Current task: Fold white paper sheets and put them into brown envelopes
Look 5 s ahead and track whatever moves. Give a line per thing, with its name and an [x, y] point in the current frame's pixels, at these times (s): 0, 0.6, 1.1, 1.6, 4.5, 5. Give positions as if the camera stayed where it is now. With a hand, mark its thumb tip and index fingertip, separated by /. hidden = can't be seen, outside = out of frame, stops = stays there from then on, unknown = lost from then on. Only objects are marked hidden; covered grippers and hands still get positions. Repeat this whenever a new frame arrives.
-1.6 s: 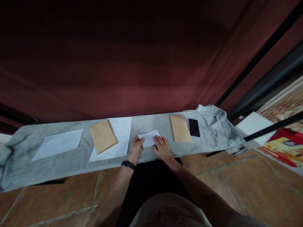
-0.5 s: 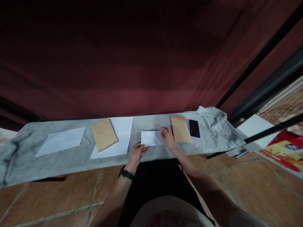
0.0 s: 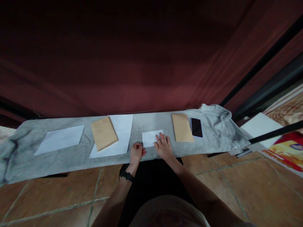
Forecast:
left hand: [143, 144]/[143, 144] [152, 140]/[147, 134] [149, 142]/[147, 134] [151, 141]/[146, 134] [145, 141]/[141, 132] [150, 141]/[150, 134]
right hand: [155, 143]/[156, 136] [156, 144]/[157, 136] [150, 142]/[150, 135] [156, 141]/[159, 132] [162, 138]/[161, 137] [163, 144]/[163, 137]

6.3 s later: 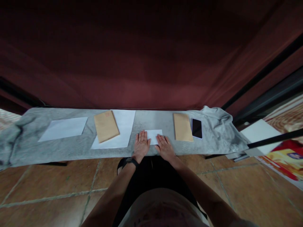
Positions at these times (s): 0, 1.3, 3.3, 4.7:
brown envelope: [107, 126] [107, 126] [129, 145] [147, 147]
left hand: [150, 140]/[147, 132] [155, 141]/[153, 133] [138, 156]/[134, 159] [151, 157]/[156, 138]
right hand: [156, 146]/[156, 137] [158, 139]/[158, 133] unknown

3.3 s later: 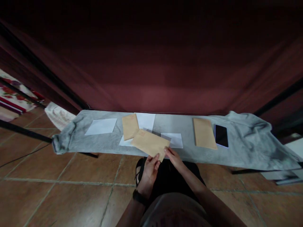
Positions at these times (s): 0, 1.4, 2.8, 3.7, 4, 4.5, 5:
folded white paper sheet: [172, 140] [172, 140] [171, 141] [177, 141] [179, 144] stops
brown envelope: [151, 144] [167, 148] [148, 166] [151, 158] [152, 155] [154, 154] [156, 153]
left hand: [159, 156]/[155, 158] [171, 159]/[176, 140] [153, 174]/[149, 153] [161, 162]/[153, 144] [161, 162]/[153, 143] [165, 162]/[163, 141] [167, 160]/[165, 139]

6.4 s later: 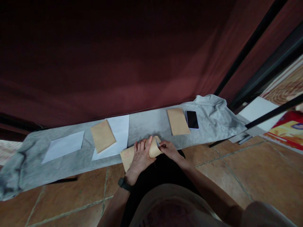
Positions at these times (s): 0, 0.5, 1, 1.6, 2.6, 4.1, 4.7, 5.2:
brown envelope: [141, 153] [143, 151] [148, 132] [146, 132] stops
left hand: [152, 157]/[151, 137] [154, 155]/[154, 136] [147, 144]/[140, 140] [142, 142]/[139, 136] [144, 148]/[148, 143] [153, 135]/[153, 128] [156, 152]/[156, 144] [157, 153]/[157, 143]
right hand: [160, 149]/[159, 149] [162, 148]/[162, 141] [160, 143]/[161, 140] [161, 140]/[159, 136] [155, 144]/[152, 142] [156, 141]/[153, 141] [151, 138]/[146, 134] [144, 132]/[141, 125]

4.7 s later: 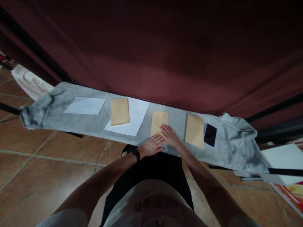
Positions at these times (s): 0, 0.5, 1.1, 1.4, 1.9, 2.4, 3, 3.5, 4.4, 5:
left hand: [163, 149]/[165, 141] [163, 150]/[168, 141] [161, 146]/[164, 141] [158, 142]/[163, 140] [157, 138]/[161, 135] [161, 144]/[164, 138] [168, 129]/[168, 122] [165, 122]/[165, 115] [161, 150]/[163, 139] [161, 151]/[164, 141]
right hand: [162, 134]/[159, 128] [157, 125]/[157, 117] [161, 136]/[159, 129] [163, 142]/[160, 136] [156, 149]/[156, 140] [165, 148]/[163, 140] [162, 148]/[161, 141] [161, 148]/[161, 141] [163, 145]/[162, 138] [161, 123]/[160, 117]

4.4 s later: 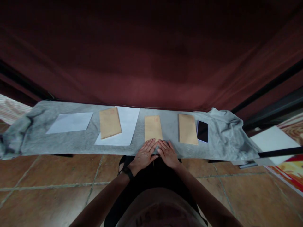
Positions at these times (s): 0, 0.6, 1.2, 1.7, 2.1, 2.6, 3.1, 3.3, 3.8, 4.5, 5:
left hand: [157, 156]/[158, 144] [157, 156]/[159, 145] [157, 156]/[158, 145] [157, 156]/[159, 145] [157, 155]/[158, 145] [154, 152]/[152, 142] [149, 142]/[146, 133] [152, 140]/[151, 134] [157, 146]/[161, 139] [152, 149]/[157, 141] [157, 152]/[160, 144]
right hand: [159, 150]/[156, 143] [154, 128]/[152, 122] [152, 138]/[149, 131] [152, 127]/[152, 121] [155, 137]/[153, 129] [159, 154]/[158, 144] [154, 150]/[157, 142] [154, 147]/[156, 139] [158, 139]/[154, 142] [160, 138]/[156, 137] [156, 127]/[156, 120]

